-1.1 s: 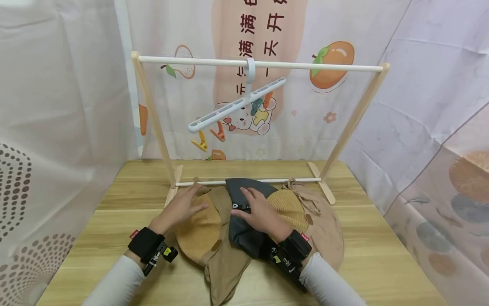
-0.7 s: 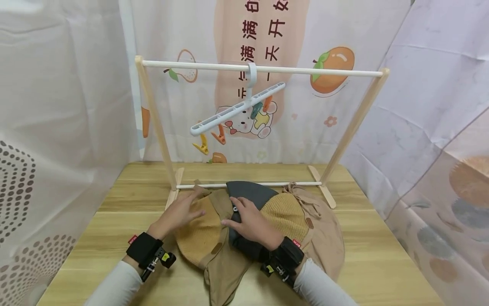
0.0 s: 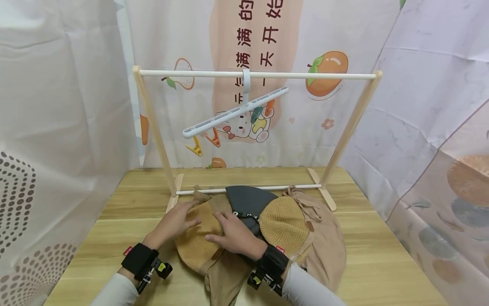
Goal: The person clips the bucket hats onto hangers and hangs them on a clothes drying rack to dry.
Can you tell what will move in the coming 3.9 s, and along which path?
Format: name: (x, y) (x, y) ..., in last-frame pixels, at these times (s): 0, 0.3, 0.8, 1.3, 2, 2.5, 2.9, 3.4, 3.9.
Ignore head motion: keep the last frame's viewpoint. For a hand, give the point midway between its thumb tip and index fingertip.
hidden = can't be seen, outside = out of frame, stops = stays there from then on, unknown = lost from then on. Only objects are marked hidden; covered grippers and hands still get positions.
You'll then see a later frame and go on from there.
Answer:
straw bucket hat with khaki brim: (211, 245) (211, 245) (211, 245) (211, 245) (209, 233) stops
left hand: (202, 211) (203, 213) (199, 220) (192, 223) (191, 229) stops
right hand: (212, 226) (205, 229) (198, 236) (191, 246) (189, 267) (191, 269) (190, 269) (193, 273) (193, 274)

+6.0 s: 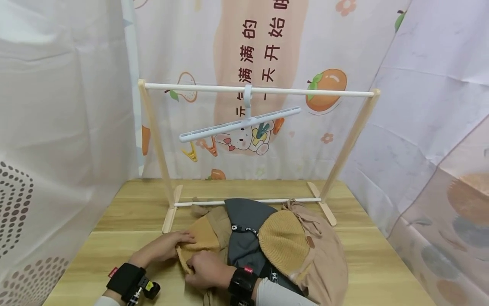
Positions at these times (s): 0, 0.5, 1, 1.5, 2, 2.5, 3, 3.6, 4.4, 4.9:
straw bucket hat with khaki brim: (207, 244) (207, 244) (207, 242) (206, 240) (206, 237) (207, 232) (205, 232) (204, 233) (209, 239) (211, 238)
left hand: (192, 248) (193, 249) (191, 247) (190, 240) (192, 233) (195, 226) (193, 220) (192, 213) (195, 202) (196, 199)
right hand: (194, 279) (193, 275) (195, 271) (197, 264) (202, 258) (200, 251) (198, 242) (198, 234) (202, 225) (205, 220)

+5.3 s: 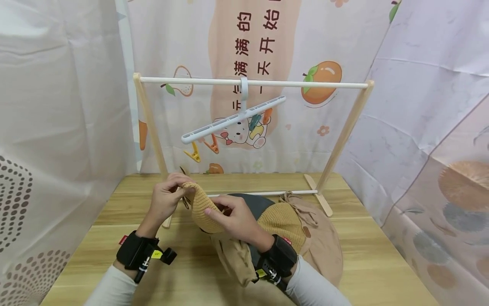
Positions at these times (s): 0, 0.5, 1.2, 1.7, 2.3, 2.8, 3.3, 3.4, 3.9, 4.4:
straw bucket hat with khaki brim: (213, 227) (217, 222) (221, 221) (228, 219) (234, 218) (239, 217) (242, 218) (243, 218) (246, 216) (248, 214)
left hand: (197, 188) (197, 185) (199, 182) (205, 183) (214, 183) (216, 182) (221, 183) (223, 182) (225, 180) (232, 179)
right hand: (207, 209) (211, 204) (216, 202) (226, 200) (232, 199) (234, 195) (235, 191) (235, 190) (236, 188) (239, 184)

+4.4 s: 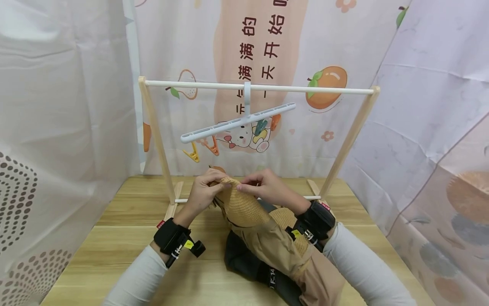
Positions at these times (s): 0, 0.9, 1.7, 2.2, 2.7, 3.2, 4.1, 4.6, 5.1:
straw bucket hat with khaki brim: (251, 220) (255, 217) (263, 210) (267, 204) (267, 201) (269, 201) (268, 201) (268, 205) (270, 205)
left hand: (234, 184) (241, 179) (247, 173) (252, 167) (250, 164) (253, 162) (256, 165) (255, 168) (255, 169)
right hand: (242, 189) (248, 179) (259, 169) (263, 166) (274, 143) (282, 133) (283, 124) (279, 118) (276, 117)

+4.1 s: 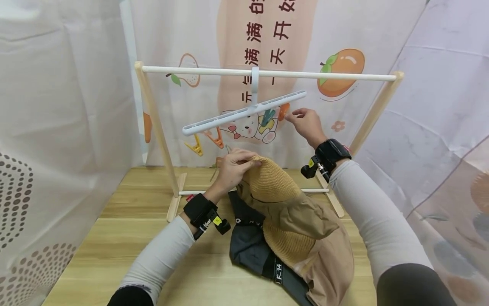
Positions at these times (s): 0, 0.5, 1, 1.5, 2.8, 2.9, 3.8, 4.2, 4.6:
straw bucket hat with khaki brim: (277, 198) (277, 203) (279, 202) (279, 202) (281, 199) (282, 199) (283, 182) (282, 179) (283, 175)
light blue hanger with colored clips: (253, 110) (253, 109) (251, 109) (251, 109) (246, 111) (246, 111) (241, 113) stops
left hand: (264, 160) (264, 164) (264, 165) (264, 162) (270, 159) (271, 158) (280, 146) (279, 144) (276, 139)
right hand: (293, 114) (289, 108) (286, 107) (284, 106) (291, 119) (291, 119) (286, 123) (284, 125) (283, 126)

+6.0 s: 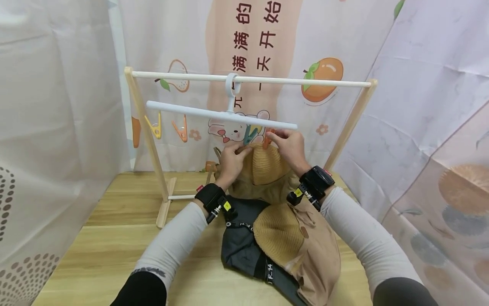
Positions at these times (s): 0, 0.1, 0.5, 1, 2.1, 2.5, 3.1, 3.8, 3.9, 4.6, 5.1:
straw bucket hat with khaki brim: (266, 176) (266, 177) (264, 176) (262, 175) (278, 165) (275, 166) (264, 166) (259, 164) (259, 164) (265, 165) (265, 165)
light blue hanger with colored clips: (230, 116) (233, 116) (265, 112) stops
left hand: (256, 147) (256, 147) (252, 147) (250, 148) (254, 156) (250, 161) (240, 165) (238, 169) (239, 170) (237, 176) (233, 183)
right hand: (273, 133) (271, 139) (272, 158) (276, 160) (297, 150) (297, 148) (295, 154) (286, 163) (285, 164) (277, 180) (271, 187)

